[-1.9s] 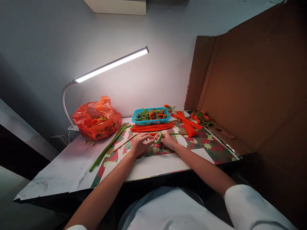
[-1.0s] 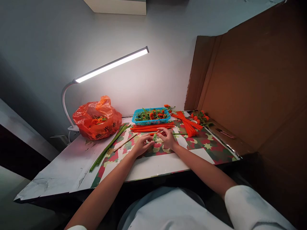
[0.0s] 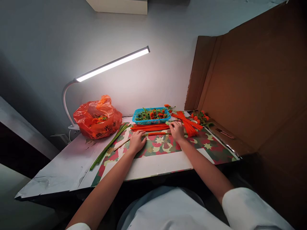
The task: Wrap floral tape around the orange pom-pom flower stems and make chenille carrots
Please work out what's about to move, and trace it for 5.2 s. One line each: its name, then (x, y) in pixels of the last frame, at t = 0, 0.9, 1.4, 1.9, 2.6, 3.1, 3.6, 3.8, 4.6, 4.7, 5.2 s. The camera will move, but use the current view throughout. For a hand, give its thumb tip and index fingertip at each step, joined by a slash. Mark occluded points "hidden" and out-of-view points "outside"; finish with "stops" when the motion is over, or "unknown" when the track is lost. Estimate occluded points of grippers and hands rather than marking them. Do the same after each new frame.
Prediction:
orange chenille stem with green ends: (156, 134) (152, 133) (152, 130) (151, 129) (151, 134) (152, 134) (152, 135) (152, 135) (151, 134) (151, 136) (153, 142)
left hand: (146, 137)/(146, 133) (142, 129)/(141, 131) (147, 133)/(146, 129) (136, 127)/(138, 128) (147, 133)/(146, 130) (149, 135)/(146, 131) (150, 136)/(146, 133) (150, 136)/(146, 133) (142, 128)/(140, 130) (143, 129)/(141, 130) (151, 140)/(152, 139)
right hand: (170, 125)/(168, 126) (163, 136)/(162, 136) (160, 135)/(159, 139) (162, 131)/(162, 130) (160, 130)/(159, 133) (160, 130)/(159, 133) (160, 130)/(160, 132) (160, 129)/(160, 132) (158, 131)/(158, 134) (158, 132)/(157, 135) (161, 129)/(161, 129)

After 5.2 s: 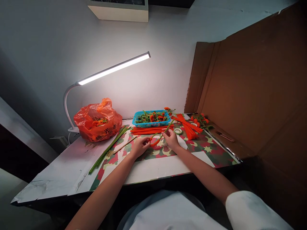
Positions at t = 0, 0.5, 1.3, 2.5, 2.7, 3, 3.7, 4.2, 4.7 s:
orange chenille stem with green ends: (153, 144) (156, 149) (155, 151) (155, 151) (155, 152) (155, 147) (154, 146) stops
right hand: (161, 132)/(162, 132) (159, 137)/(156, 137) (157, 139)/(161, 143) (157, 138)/(159, 141) (158, 138)/(159, 141) (160, 135)/(159, 138) (166, 137)/(157, 132) (163, 139)/(155, 135) (161, 136)/(159, 134)

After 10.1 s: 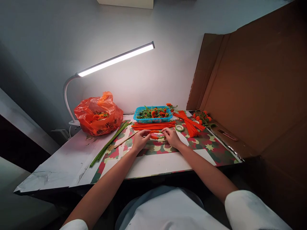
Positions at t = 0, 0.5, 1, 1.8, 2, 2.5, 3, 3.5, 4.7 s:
orange chenille stem with green ends: (155, 137) (156, 141) (156, 138) (157, 140) (157, 140) (157, 138) (155, 138) (151, 139) (148, 139)
left hand: (151, 134)/(152, 132) (152, 136)/(155, 135) (153, 135)/(155, 134) (154, 135)/(157, 134) (154, 134)/(156, 133) (153, 135)/(155, 133) (152, 131)/(152, 132) (149, 130)/(150, 132) (144, 126)/(143, 129)
right hand: (164, 132)/(162, 133) (163, 132)/(161, 134) (164, 131)/(162, 133) (163, 132)/(162, 132) (162, 132)/(163, 132) (164, 131)/(162, 132) (162, 131)/(161, 131) (159, 133)/(161, 137) (157, 136)/(163, 140)

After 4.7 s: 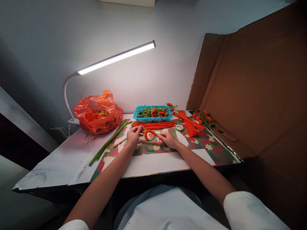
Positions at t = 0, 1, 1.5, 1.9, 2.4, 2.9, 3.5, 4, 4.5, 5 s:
orange chenille stem with green ends: (147, 139) (151, 135) (149, 136) (147, 140) (148, 142) (147, 142) (147, 142) (148, 139) (155, 129) (155, 127)
left hand: (143, 125)/(143, 128) (144, 126)/(144, 125) (146, 127)/(152, 130) unknown
right hand: (157, 135)/(163, 140) (158, 134)/(160, 139) (156, 136)/(158, 140) (143, 135)/(144, 137) (142, 134)/(145, 141) (143, 137)/(145, 141) (142, 139)/(144, 142) (146, 133)/(147, 137) (155, 123)/(154, 124) (158, 121)/(157, 123)

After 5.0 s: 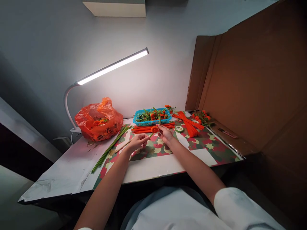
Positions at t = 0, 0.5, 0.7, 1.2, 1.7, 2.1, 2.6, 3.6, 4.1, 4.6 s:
orange chenille stem with green ends: (154, 130) (153, 132) (152, 134) (152, 134) (153, 135) (153, 137) (152, 132) (148, 133) (149, 138) (150, 134)
left hand: (151, 138)/(148, 142) (149, 137)/(149, 138) (150, 137)/(151, 140) (150, 140)/(147, 144) (152, 141)/(150, 145) (153, 142)/(152, 144) (146, 133)/(144, 131) (146, 133)/(146, 132) (149, 140)/(150, 138) (147, 132)/(147, 133)
right hand: (157, 124)/(157, 125) (155, 126)/(155, 127) (152, 129)/(153, 130) (153, 128)/(155, 130) (155, 126)/(157, 127) (154, 128)/(156, 129) (155, 127)/(157, 128) (152, 132)/(153, 131) (151, 136)/(150, 134) (151, 134)/(151, 134)

